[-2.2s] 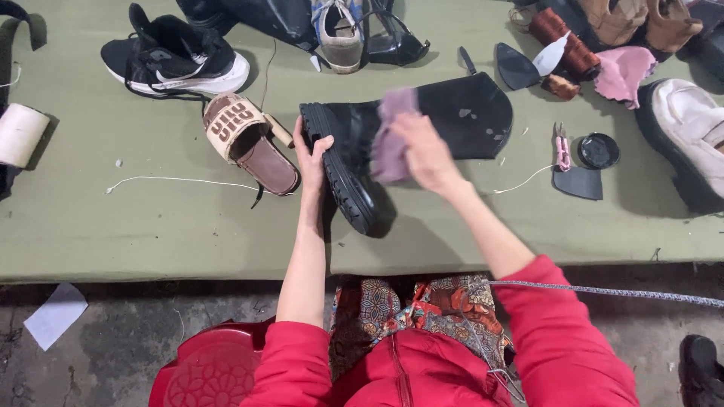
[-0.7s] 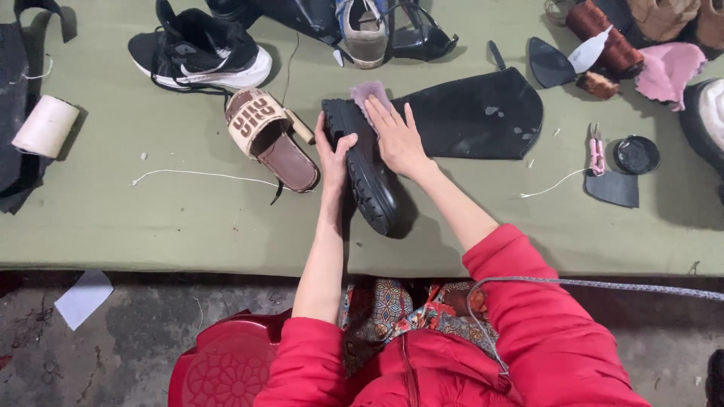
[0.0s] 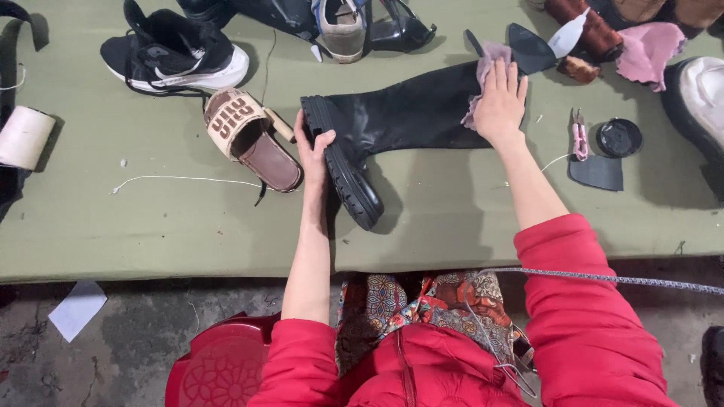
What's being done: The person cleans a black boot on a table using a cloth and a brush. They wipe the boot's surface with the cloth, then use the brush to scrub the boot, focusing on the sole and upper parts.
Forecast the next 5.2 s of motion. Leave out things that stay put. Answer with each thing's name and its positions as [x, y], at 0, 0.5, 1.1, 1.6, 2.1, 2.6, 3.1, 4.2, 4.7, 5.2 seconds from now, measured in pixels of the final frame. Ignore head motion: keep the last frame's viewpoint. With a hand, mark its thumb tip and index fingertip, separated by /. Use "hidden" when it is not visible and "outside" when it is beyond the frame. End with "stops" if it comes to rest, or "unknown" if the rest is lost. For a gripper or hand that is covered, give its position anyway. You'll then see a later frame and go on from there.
tall black leather boot: [402, 118] [382, 120] [397, 119] [398, 117] [401, 118] [399, 121] [399, 119] [404, 121] [396, 100] [375, 130]
mauve wiping cloth: [486, 72] [404, 100] [348, 154] [315, 97] [327, 110] [357, 165] [416, 164] [526, 108] [517, 101] [551, 83]
left hand: [330, 133]/[302, 110] [333, 128]/[298, 105] [330, 124]/[299, 105] [325, 123]/[300, 106] [326, 126]/[300, 107] [326, 125]/[299, 108] [323, 127]/[305, 112] [365, 221]/[335, 153] [372, 210]/[319, 172] [181, 128]/[204, 117]
right hand: [478, 99]/[493, 63] [398, 133]/[403, 103] [374, 179]/[354, 155] [321, 114]/[319, 96] [328, 132]/[326, 104] [372, 189]/[367, 177] [430, 166]/[423, 162] [508, 121]/[517, 114] [504, 52]/[499, 48] [532, 20]/[565, 31]

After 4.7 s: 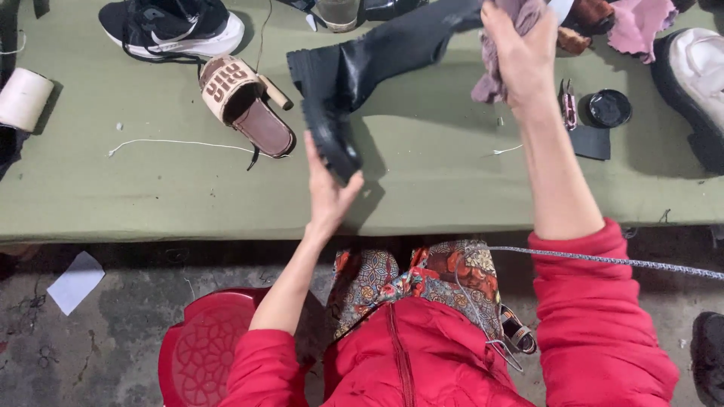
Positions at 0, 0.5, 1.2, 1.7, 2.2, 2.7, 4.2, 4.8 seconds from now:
tall black leather boot: [379, 57] [356, 83] [408, 90] [401, 88] [397, 90] [393, 72] [407, 84] [396, 91]
mauve wiping cloth: [496, 54] [527, 33] [516, 40] [333, 81] [315, 32] [329, 38] [330, 71] [354, 115]
left hand: [358, 173]/[305, 134] [166, 74]/[191, 72] [344, 68]/[300, 62] [320, 76]/[293, 55] [321, 90]/[296, 68] [317, 88]/[290, 60] [319, 87]/[296, 71] [326, 82]/[296, 66]
right hand: [482, 3]/outside outside [512, 26]/outside [338, 105]/[328, 77] [310, 50]/[318, 23] outside/[305, 26] [338, 76]/[330, 55] [347, 125]/[356, 105]

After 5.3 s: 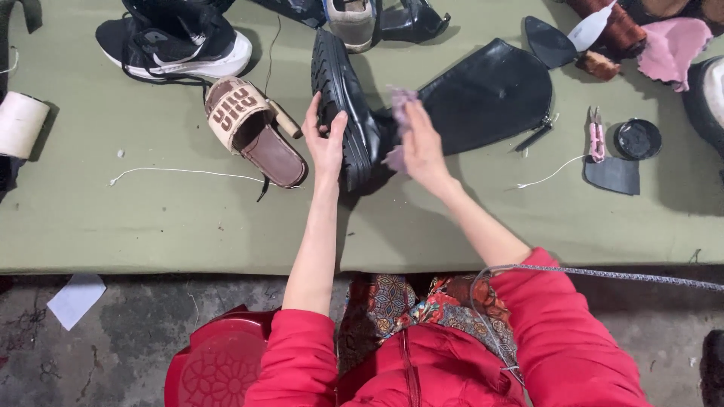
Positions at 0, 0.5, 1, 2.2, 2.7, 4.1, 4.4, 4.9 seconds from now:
tall black leather boot: [443, 111] [439, 109] [404, 134] [416, 123] [418, 123] [426, 115] [405, 133] [409, 124]
mauve wiping cloth: [399, 127] [387, 126] [410, 112] [459, 80] [471, 65] [381, 126] [416, 116] [532, 102]
left hand: [344, 112]/[316, 93] [349, 113]/[317, 92] [345, 113]/[317, 94] [341, 116]/[318, 97] [341, 117]/[317, 96] [343, 115]/[316, 97] [342, 116]/[314, 97] [327, 121]/[300, 104]
right hand: [409, 132]/[406, 104] [389, 138]/[388, 117] [420, 127]/[415, 102] [464, 103]/[462, 71] [470, 90]/[463, 61] [378, 156]/[381, 130] [425, 137]/[423, 112] [558, 107]/[541, 87]

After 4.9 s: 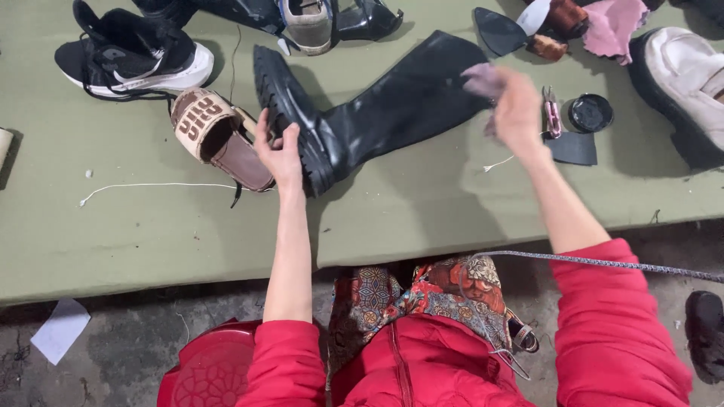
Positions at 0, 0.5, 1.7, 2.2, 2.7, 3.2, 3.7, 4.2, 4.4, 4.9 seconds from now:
mauve wiping cloth: [484, 86] [630, 53] [611, 60] stops
small brown polishing sponge: [547, 47] [547, 47] [528, 58] [542, 63] [603, 110] [584, 89] [342, 149] [389, 128] [407, 120] [447, 102]
right hand: [511, 90]/[493, 72] [661, 1]/outside [544, 67]/[530, 61] [546, 69]/[545, 62] [600, 113]/[602, 106] [575, 94]/[572, 86] [340, 149]/[342, 146] [379, 134]/[380, 132] [353, 148]/[354, 144] [452, 103]/[455, 101]

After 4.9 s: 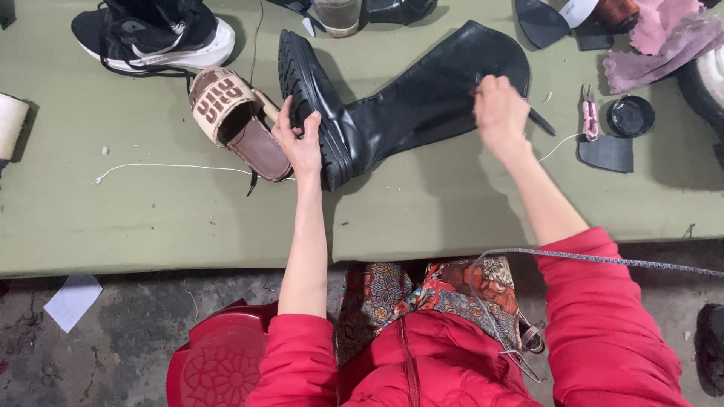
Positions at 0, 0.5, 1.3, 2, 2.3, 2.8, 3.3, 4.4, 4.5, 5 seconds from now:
tall black leather boot: [398, 113] [392, 115] [396, 109] [393, 110] [395, 110] [414, 99] [402, 109] [400, 110] [401, 111] [420, 91]
small brown polishing sponge: [476, 93] hidden hidden [630, 116] [631, 109] [362, 126] [483, 61] [458, 58] [461, 55] [480, 43]
right hand: [481, 94]/[485, 93] [414, 116]/[413, 119] [498, 90]/[495, 91] [637, 111]/[636, 110] [634, 105]/[639, 107] [367, 126]/[369, 121] [492, 63]/[492, 62] [474, 57]/[472, 57] [480, 56]/[477, 57] [380, 106]/[383, 102]

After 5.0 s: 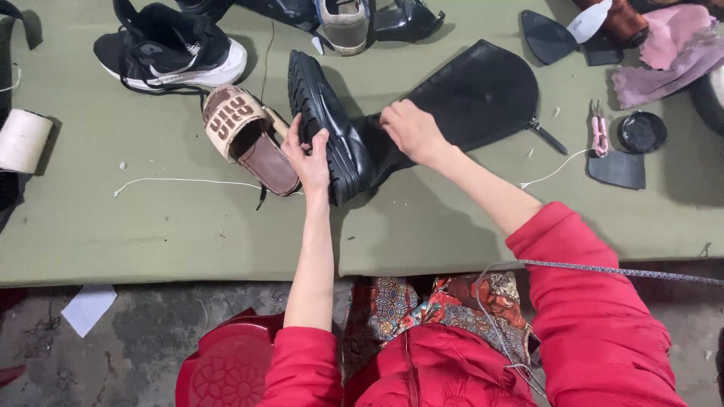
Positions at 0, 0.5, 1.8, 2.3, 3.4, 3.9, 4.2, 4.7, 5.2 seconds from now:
tall black leather boot: [428, 107] [411, 129] [432, 112] [411, 128] [408, 129] [431, 105] [409, 127] [407, 126] [404, 127]
small brown polishing sponge: [488, 60] [506, 48] hidden [506, 53] hidden hidden hidden [644, 104] [653, 130]
right hand: [388, 122]/[390, 117] [515, 41]/[516, 45] [391, 114]/[393, 115] [511, 51]/[515, 48] [465, 84]/[460, 87] [398, 121]/[395, 121] [512, 85]/[504, 82] [662, 107]/[655, 105] [653, 135]/[659, 130]

